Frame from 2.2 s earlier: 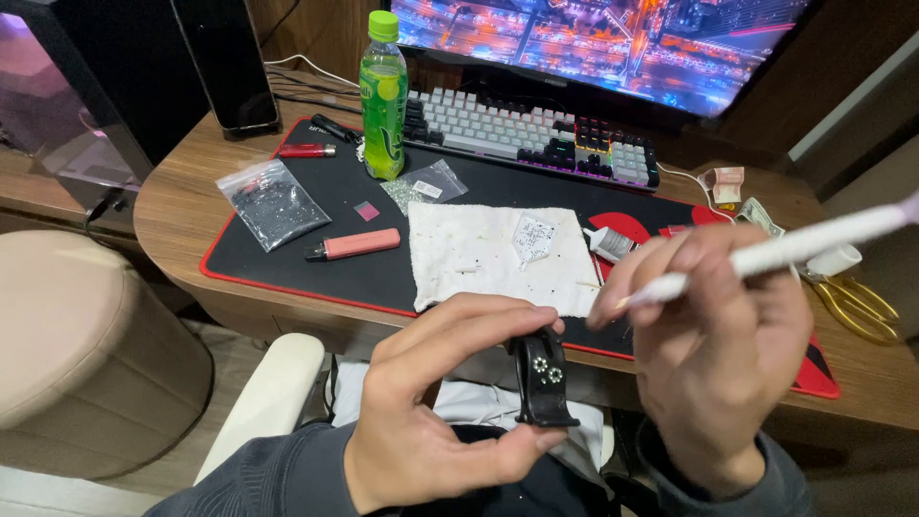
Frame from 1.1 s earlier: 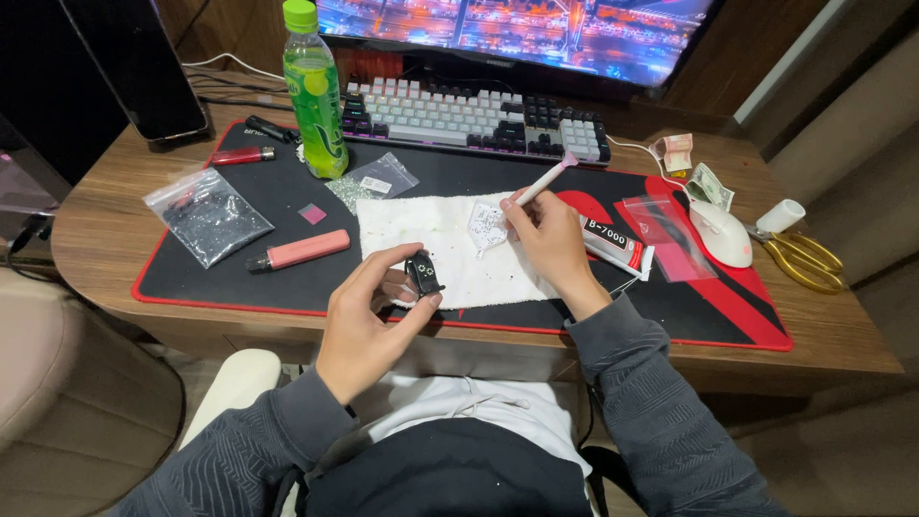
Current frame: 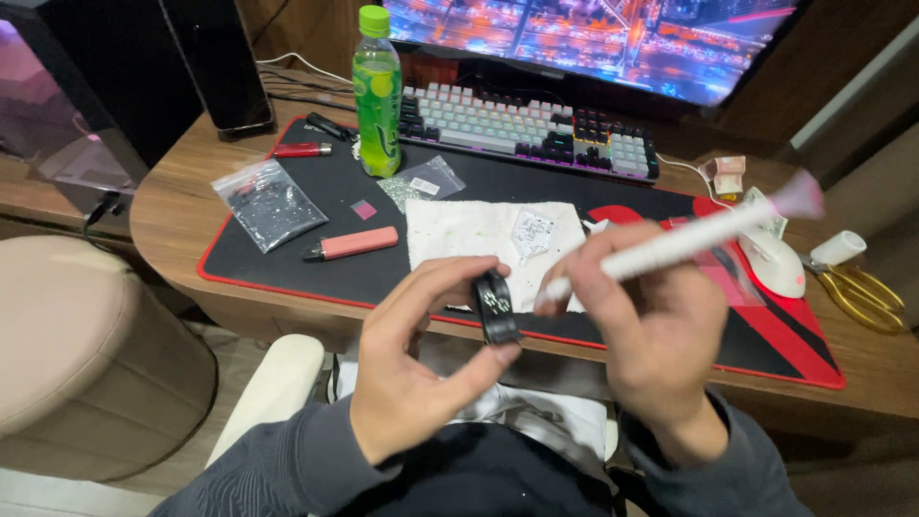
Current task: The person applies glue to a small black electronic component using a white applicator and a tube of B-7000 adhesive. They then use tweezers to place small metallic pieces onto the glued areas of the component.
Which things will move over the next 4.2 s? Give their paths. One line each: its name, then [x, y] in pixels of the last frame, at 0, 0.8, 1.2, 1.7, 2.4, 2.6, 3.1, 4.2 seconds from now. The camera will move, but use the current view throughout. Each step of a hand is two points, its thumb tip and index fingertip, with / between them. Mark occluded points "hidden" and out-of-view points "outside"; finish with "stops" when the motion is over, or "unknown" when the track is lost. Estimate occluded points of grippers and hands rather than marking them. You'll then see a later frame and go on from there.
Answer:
black hair claw clip with rhinestones: [495, 307] [506, 344] stops
white applicator pen with pink end: [681, 244] [711, 357] [711, 360] [711, 364] [711, 364] [711, 357] [711, 360] [710, 317]
left hand: [515, 340]/[494, 268] [521, 378]/[498, 292] [522, 379]/[499, 293] [522, 376]/[500, 293] [523, 380]/[500, 294] stops
right hand: [583, 261]/[575, 266] [585, 358]/[589, 335] [579, 358]/[587, 340] [575, 357]/[581, 342] [575, 360]/[581, 341] [586, 358]/[589, 336] [575, 357]/[581, 342] [594, 328]/[592, 319]

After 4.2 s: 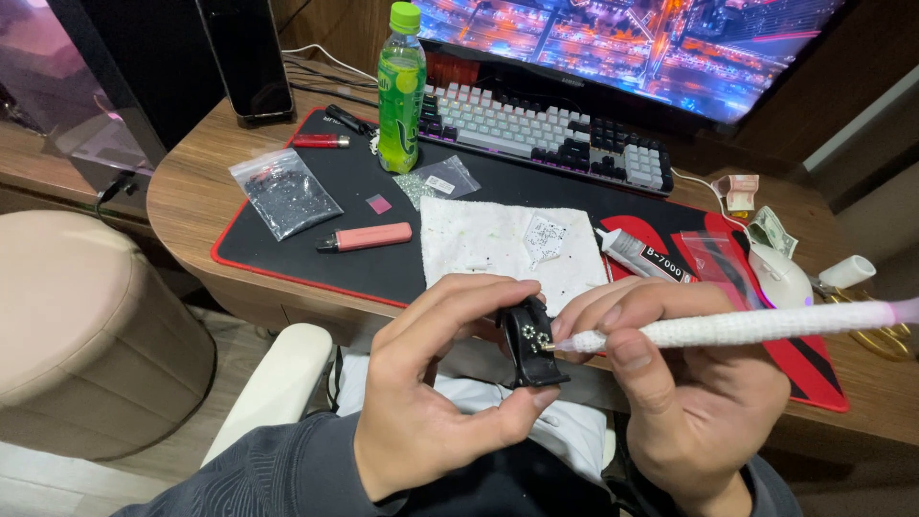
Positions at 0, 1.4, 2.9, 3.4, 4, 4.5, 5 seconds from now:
black hair claw clip with rhinestones: [531, 340] [533, 345] [498, 295] [498, 298] [509, 306] [529, 343] [532, 349]
white applicator pen with pink end: [744, 327] [736, 351] [594, 211] [593, 212] [640, 193] [705, 301] [721, 323]
left hand: [549, 383]/[530, 295] [548, 387]/[531, 296] [492, 318]/[502, 268] [503, 322]/[499, 267] [510, 333]/[516, 277] [537, 381]/[537, 302] [540, 388]/[539, 306]
right hand: [624, 332]/[620, 323] [614, 350]/[618, 339] [562, 225]/[560, 229] [558, 227]/[559, 233] [590, 203]/[586, 209] [597, 324]/[589, 320] [589, 337]/[593, 328]

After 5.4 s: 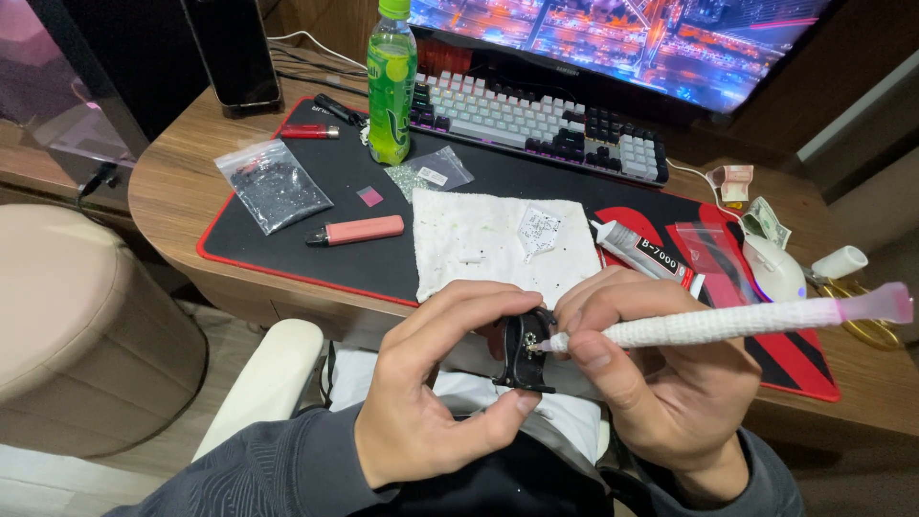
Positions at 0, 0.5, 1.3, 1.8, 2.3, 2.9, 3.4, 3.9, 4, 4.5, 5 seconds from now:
black hair claw clip with rhinestones: [526, 349] [524, 349] [526, 349] [527, 350] [526, 349] [525, 343] [506, 312] [511, 315] [510, 315] [510, 315] [516, 328]
white applicator pen with pink end: [718, 323] [716, 323] [713, 318] [715, 318] [715, 318] [749, 273] [607, 198] [587, 202] [587, 202] [594, 198] [750, 296]
left hand: [533, 388]/[530, 305] [533, 388]/[531, 303] [534, 387]/[531, 303] [536, 387]/[532, 306] [535, 389]/[533, 304] [529, 377]/[530, 300] [504, 335]/[502, 279] [511, 336]/[508, 283] [511, 336]/[506, 283] [513, 335]/[506, 281] [541, 369]/[508, 289]
right hand: [583, 335]/[590, 330] [582, 336]/[585, 327] [585, 336]/[591, 324] [583, 337]/[588, 327] [581, 336]/[589, 327] [638, 285]/[635, 282] [570, 210]/[568, 214] [554, 214]/[552, 218] [553, 214]/[552, 219] [558, 211]/[557, 216] [623, 307]/[622, 304]

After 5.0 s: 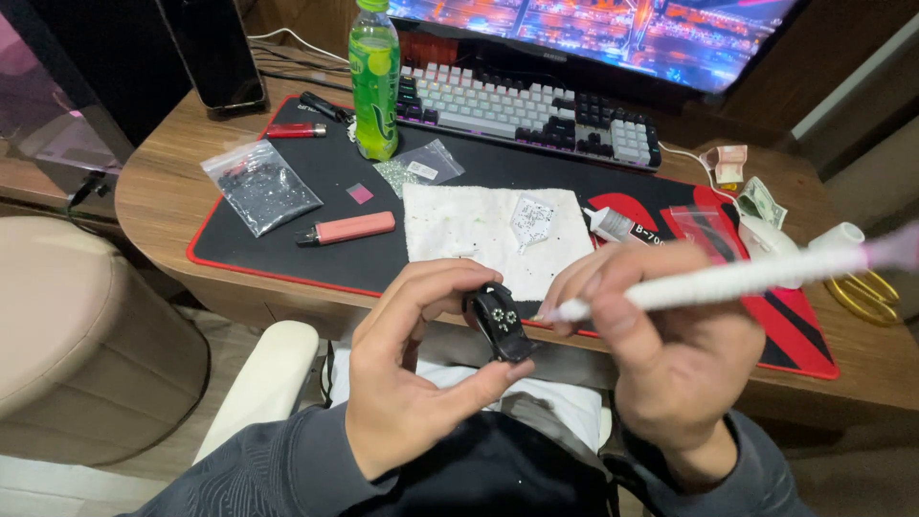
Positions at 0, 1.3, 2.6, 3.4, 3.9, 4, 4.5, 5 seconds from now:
black hair claw clip with rhinestones: [501, 322] [497, 348] [498, 347] [492, 335] [476, 309] [475, 311] stops
white applicator pen with pink end: [732, 280] [701, 396] [701, 400] [709, 169] [584, 189] [580, 189] [574, 188] [572, 188]
left hand: [528, 362]/[491, 282] [511, 381]/[481, 298] [511, 379]/[480, 298] [514, 377]/[482, 289] [489, 344]/[475, 270] [487, 345]/[476, 270] [489, 348]/[478, 274] [490, 351]/[478, 277]
right hand: [605, 296]/[605, 293] [579, 384]/[570, 363] [570, 375]/[563, 361] [635, 166]/[626, 173] [550, 200]/[547, 207] [547, 201]/[546, 209] [539, 201]/[538, 204] [539, 203]/[537, 206]

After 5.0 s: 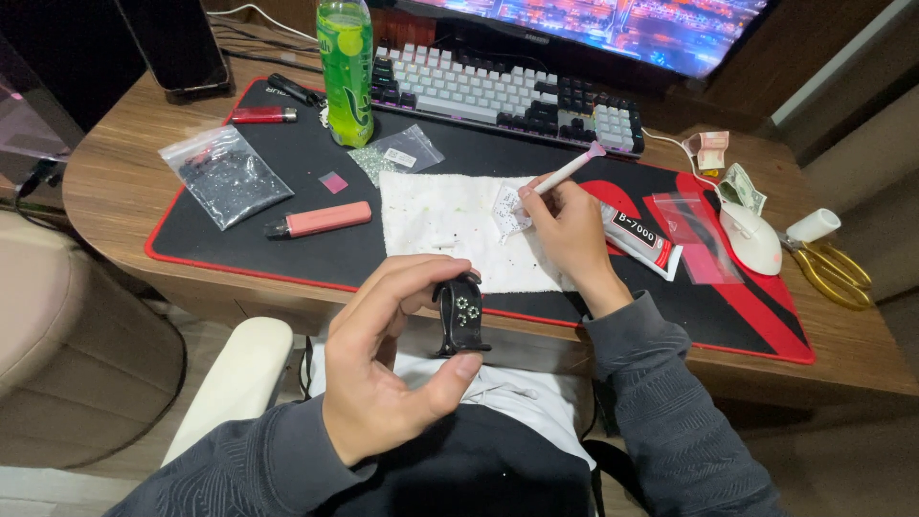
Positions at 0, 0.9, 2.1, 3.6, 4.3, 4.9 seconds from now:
black hair claw clip with rhinestones: [461, 314] [474, 355] [420, 239] [434, 251] [456, 259] [488, 320]
white applicator pen with pink end: [559, 175] [687, 316] [495, 218] [542, 195] [574, 183] [673, 279]
left hand: [476, 350]/[463, 272] [486, 400]/[484, 302] [431, 254]/[420, 213] [447, 268]/[435, 228] [465, 292]/[449, 229] [494, 360]/[485, 279]
right hand: [525, 191]/[523, 193] [548, 347]/[541, 335] [458, 235]/[455, 243] [517, 193]/[508, 208] [560, 168]/[544, 195] [546, 295]/[547, 295]

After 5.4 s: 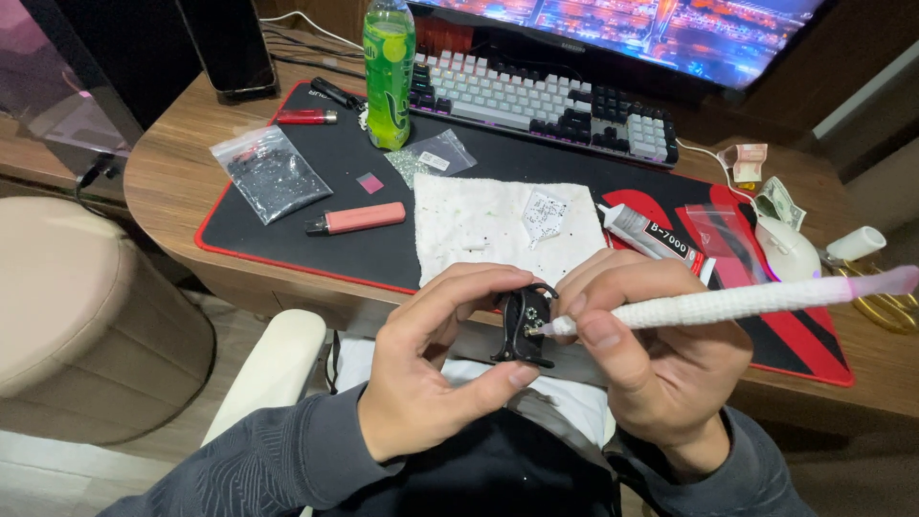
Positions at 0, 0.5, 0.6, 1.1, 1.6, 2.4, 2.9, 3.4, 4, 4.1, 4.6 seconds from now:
black hair claw clip with rhinestones: [526, 325] [526, 329] [525, 330] [526, 329] [522, 327] [525, 334] [436, 223] [454, 241] [458, 247] [459, 248] [489, 284]
white applicator pen with pink end: [725, 303] [720, 312] [719, 312] [717, 315] [716, 312] [712, 172] [582, 181] [588, 185] [580, 189] [580, 188] [671, 163]
left hand: [534, 366]/[523, 282] [533, 371]/[522, 286] [532, 371]/[523, 286] [532, 370]/[522, 286] [532, 368]/[521, 285] [526, 371]/[529, 292] [437, 247]/[426, 192] [447, 262]/[451, 217] [454, 265]/[458, 223] [455, 264]/[459, 222] [475, 305]/[504, 258]
right hand: [587, 315]/[590, 309] [594, 319]/[589, 313] [594, 321]/[589, 315] [588, 320]/[585, 319] [580, 318]/[579, 313] [652, 176]/[648, 182] [541, 195]/[543, 197] [550, 202]/[549, 207] [545, 206]/[547, 211] [544, 207]/[546, 212] [602, 176]/[603, 186]

